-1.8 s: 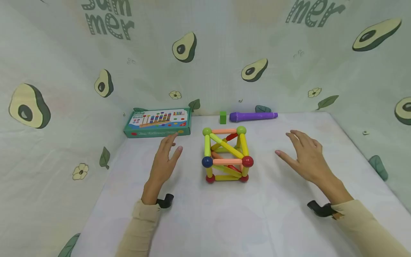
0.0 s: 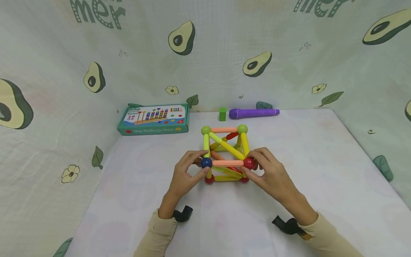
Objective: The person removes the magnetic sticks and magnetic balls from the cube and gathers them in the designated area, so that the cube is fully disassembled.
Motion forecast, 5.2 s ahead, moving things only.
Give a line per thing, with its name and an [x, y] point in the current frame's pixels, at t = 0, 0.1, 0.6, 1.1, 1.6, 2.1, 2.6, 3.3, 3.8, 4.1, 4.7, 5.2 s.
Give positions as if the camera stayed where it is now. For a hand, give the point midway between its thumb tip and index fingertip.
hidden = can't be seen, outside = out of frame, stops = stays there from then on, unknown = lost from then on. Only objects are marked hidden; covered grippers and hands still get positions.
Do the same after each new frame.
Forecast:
red magnetic ball: [249, 163] [250, 163] [251, 163] [253, 163] [254, 165] [261, 164] [281, 160] [285, 150] [282, 146] [288, 148] [291, 152] [286, 131]
short light green magnetic stick: hidden hidden hidden [246, 161] [247, 163] [249, 164] [265, 152] [272, 144] [270, 145] [276, 146] [277, 153] [277, 152]
right hand: [247, 166] [247, 166] [249, 166] [252, 166] [254, 166] [259, 165] [278, 161] [277, 148] [275, 146] [281, 148] [283, 154] [288, 131]

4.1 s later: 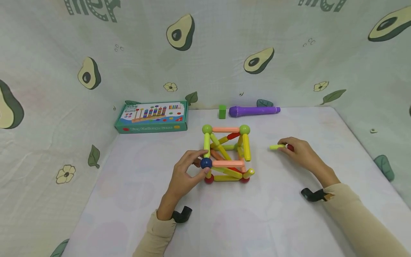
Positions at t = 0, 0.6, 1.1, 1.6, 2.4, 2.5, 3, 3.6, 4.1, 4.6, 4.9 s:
red magnetic ball: [290, 148] [293, 152] [289, 131] [265, 116] [248, 118] [248, 118] [244, 118] stops
yellow magnetic stick: [249, 173] [249, 173] [249, 173] [249, 173] [249, 173] [249, 173] [249, 173] [249, 173] [248, 173] [252, 167] [261, 158]
right hand: [283, 147] [285, 153] [290, 131] [267, 118] [252, 119] [251, 119] [254, 122] [256, 156] [249, 179] [254, 176] [263, 166]

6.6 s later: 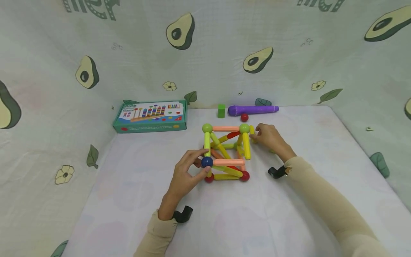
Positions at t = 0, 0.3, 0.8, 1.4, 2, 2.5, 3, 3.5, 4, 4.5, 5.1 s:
yellow magnetic stick: [247, 146] [247, 146] [246, 146] [254, 146] [265, 135] [262, 133] [258, 134] stops
right hand: [257, 134] [258, 129] [249, 137] [252, 136] [264, 123] [263, 124] [260, 126] [260, 127] [256, 134] [244, 146] [241, 147]

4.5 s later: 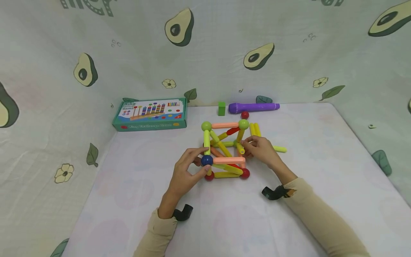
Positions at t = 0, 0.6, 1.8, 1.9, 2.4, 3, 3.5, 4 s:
yellow magnetic stick: [240, 148] [239, 150] [247, 153] [248, 154] [249, 154] [254, 141] [265, 130] [262, 130]
right hand: [244, 144] [241, 145] [246, 147] [246, 148] [248, 149] [254, 134] [267, 124] [265, 127]

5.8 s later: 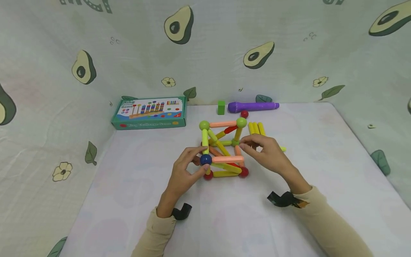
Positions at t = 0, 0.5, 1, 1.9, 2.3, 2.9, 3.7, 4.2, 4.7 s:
pink magnetic stick: [228, 159] [226, 163] [239, 146] [269, 127] [267, 129] stops
right hand: [242, 148] [228, 166] [244, 148] [273, 125] [271, 128] [273, 130] [259, 144] [234, 170] [232, 174]

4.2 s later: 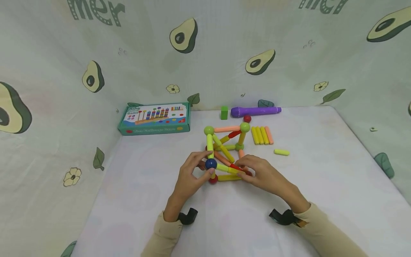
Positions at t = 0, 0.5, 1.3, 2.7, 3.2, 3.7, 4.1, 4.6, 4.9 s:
yellow magnetic stick: [236, 171] [234, 173] [239, 169] [275, 126] [275, 133] stops
right hand: [238, 174] [236, 177] [240, 174] [279, 125] [278, 132] [278, 131] [267, 140] [245, 162] [233, 170]

